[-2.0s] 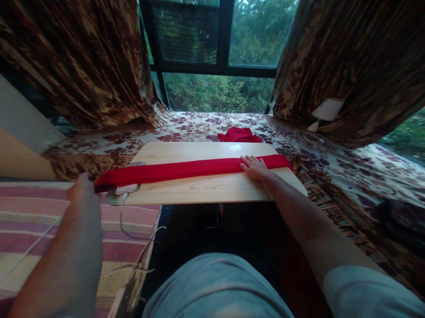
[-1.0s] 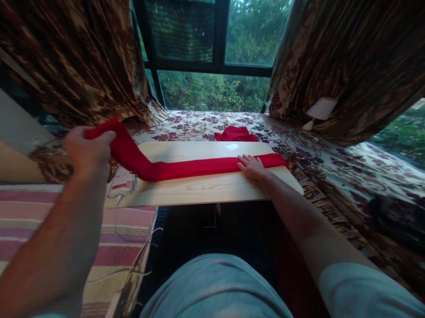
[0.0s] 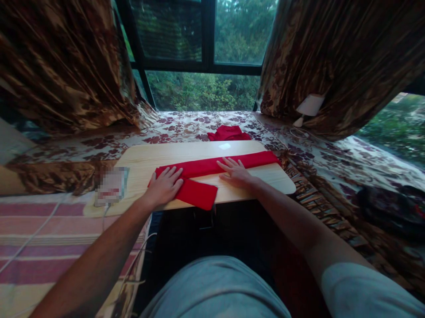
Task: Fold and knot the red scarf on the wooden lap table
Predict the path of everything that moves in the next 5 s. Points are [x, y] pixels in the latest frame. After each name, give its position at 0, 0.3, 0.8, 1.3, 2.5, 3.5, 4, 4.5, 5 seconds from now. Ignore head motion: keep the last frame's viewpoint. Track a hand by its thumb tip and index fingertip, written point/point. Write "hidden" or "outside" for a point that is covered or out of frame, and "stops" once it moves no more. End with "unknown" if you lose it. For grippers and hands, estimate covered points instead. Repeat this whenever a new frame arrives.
red fringed scarf: [203, 167] [201, 164] [202, 157] [205, 158] [206, 158] [206, 157] [207, 158] [204, 158] [200, 159]
left hand: [180, 180]/[181, 170] [182, 174]/[183, 165] [185, 167]/[186, 158] [185, 168]/[185, 159] stops
right hand: [221, 175]/[218, 162] [218, 168]/[215, 159] [217, 161]/[216, 153] [250, 155]/[249, 153] unknown

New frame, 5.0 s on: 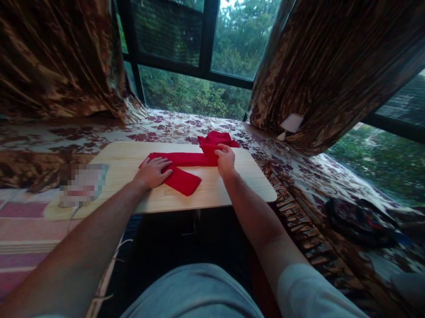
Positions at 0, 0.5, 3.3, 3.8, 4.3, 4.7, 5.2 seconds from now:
red fringed scarf: [189, 161] [176, 167] [182, 166] [183, 166] [181, 166] [175, 167] [173, 167]
left hand: [172, 170]/[172, 162] [164, 170]/[171, 165] [166, 179]/[165, 177] [176, 172]/[174, 169] [182, 171]/[178, 168] [181, 166]/[182, 161] unknown
right hand: [214, 149]/[217, 143] [178, 191]/[174, 187] unknown

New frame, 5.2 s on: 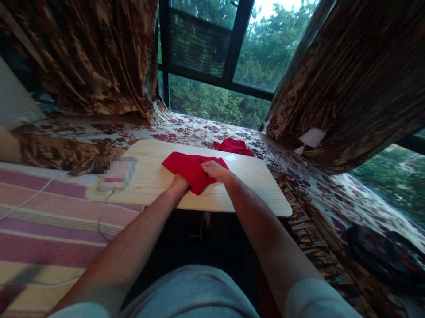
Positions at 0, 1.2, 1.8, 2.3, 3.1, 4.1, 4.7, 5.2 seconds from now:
red fringed scarf: [193, 169] [197, 167] [195, 173] [195, 172] [194, 174] [194, 171] [203, 171] [202, 172]
right hand: [195, 167]/[200, 172] [203, 165]/[208, 167] [204, 169]/[210, 171] [202, 170]/[209, 173] [202, 177]/[204, 173] [206, 176]/[207, 175] [215, 172]/[217, 165] [226, 169]/[227, 165]

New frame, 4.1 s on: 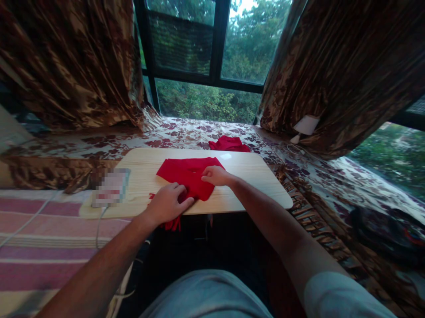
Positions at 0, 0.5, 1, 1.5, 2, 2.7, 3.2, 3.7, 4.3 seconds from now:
red fringed scarf: [189, 174] [199, 173] stops
left hand: [190, 196]/[187, 194] [196, 183]/[193, 173] [184, 170]/[185, 169] [165, 170]/[168, 171] [167, 170]/[169, 173] [167, 171]/[169, 172] [168, 171]/[169, 173] [168, 171]/[169, 173] [177, 172]/[177, 172]
right hand: [202, 177]/[204, 176] [211, 172]/[213, 165] [222, 168]/[222, 164] [236, 172]/[235, 168] stops

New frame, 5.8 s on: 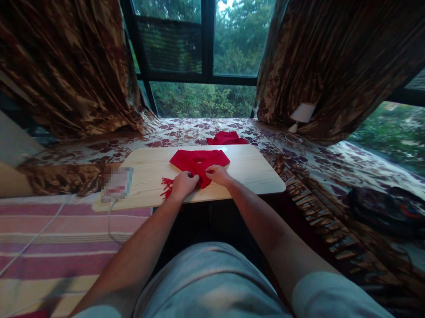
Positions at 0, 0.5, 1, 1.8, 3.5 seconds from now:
left hand: [198, 176]/[195, 179] [196, 178]/[193, 179] [201, 181]/[198, 183] [196, 177]/[191, 174] [156, 167]/[148, 160]
right hand: [206, 174]/[204, 173] [212, 174]/[205, 174] [209, 175]/[207, 176] [211, 168]/[205, 165] [254, 150]/[252, 146]

